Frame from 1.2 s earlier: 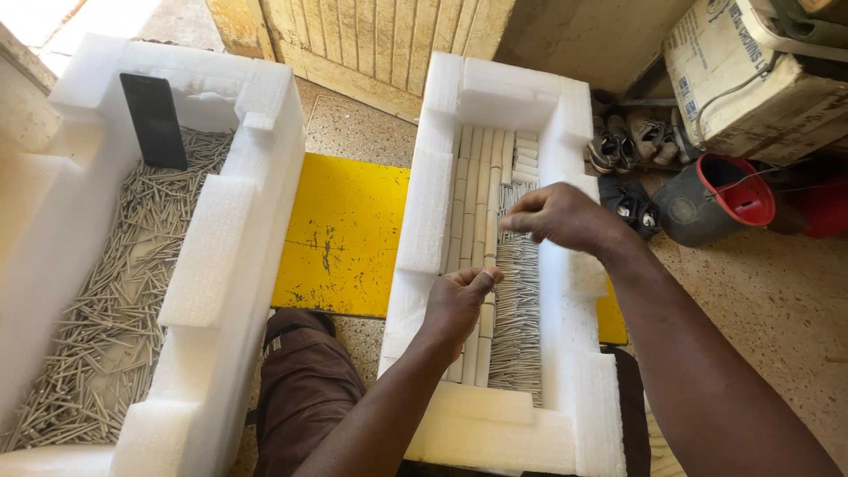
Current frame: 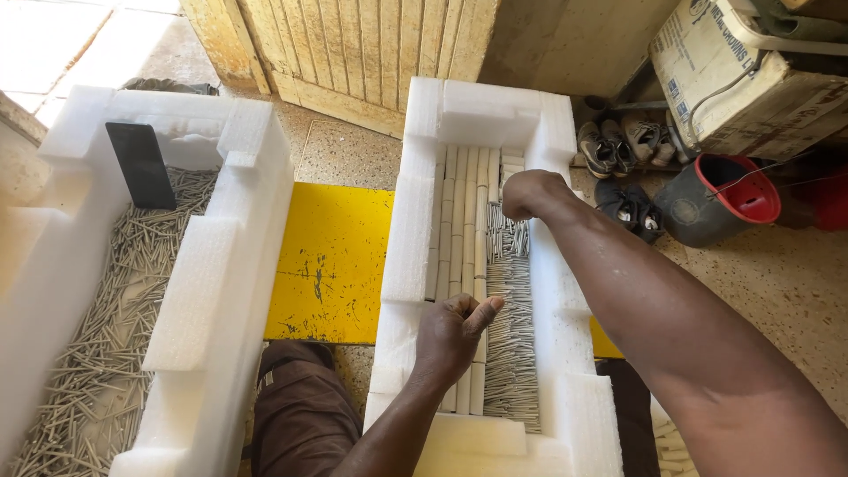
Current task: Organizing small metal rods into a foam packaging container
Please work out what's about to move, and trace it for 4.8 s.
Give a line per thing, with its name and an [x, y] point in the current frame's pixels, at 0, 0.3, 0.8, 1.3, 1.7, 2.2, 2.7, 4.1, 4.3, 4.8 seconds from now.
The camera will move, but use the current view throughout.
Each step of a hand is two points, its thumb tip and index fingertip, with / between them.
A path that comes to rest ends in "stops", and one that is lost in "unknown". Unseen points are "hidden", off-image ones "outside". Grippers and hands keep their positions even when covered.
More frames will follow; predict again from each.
left hand: [497, 301]/[482, 331] [497, 299]/[481, 329] [505, 314]/[485, 336] [510, 302]/[493, 320] [473, 279]/[482, 304] [473, 279]/[481, 304] [459, 271]/[479, 295] [433, 261]/[487, 277] [443, 267]/[478, 283] [452, 272]/[473, 284]
right hand: [526, 206]/[530, 210] [519, 208]/[533, 203] [490, 308]/[502, 312] [514, 267]/[528, 279] [530, 211]/[534, 204] [522, 219]/[530, 215] [526, 199]/[528, 202] [463, 294]/[467, 288] [491, 246]/[492, 242] [528, 217]/[532, 218]

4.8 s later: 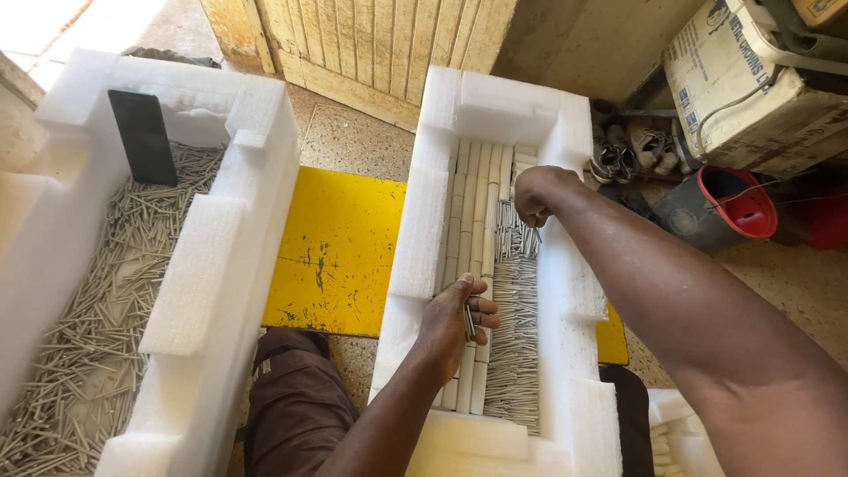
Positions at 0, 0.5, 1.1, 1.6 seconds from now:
left hand: [463, 276]/[483, 289] [467, 276]/[484, 289] [468, 274]/[485, 288] [448, 264]/[481, 277]
right hand: [539, 222]/[543, 223] [537, 213]/[543, 214] [520, 222]/[531, 213] [507, 221]/[512, 219]

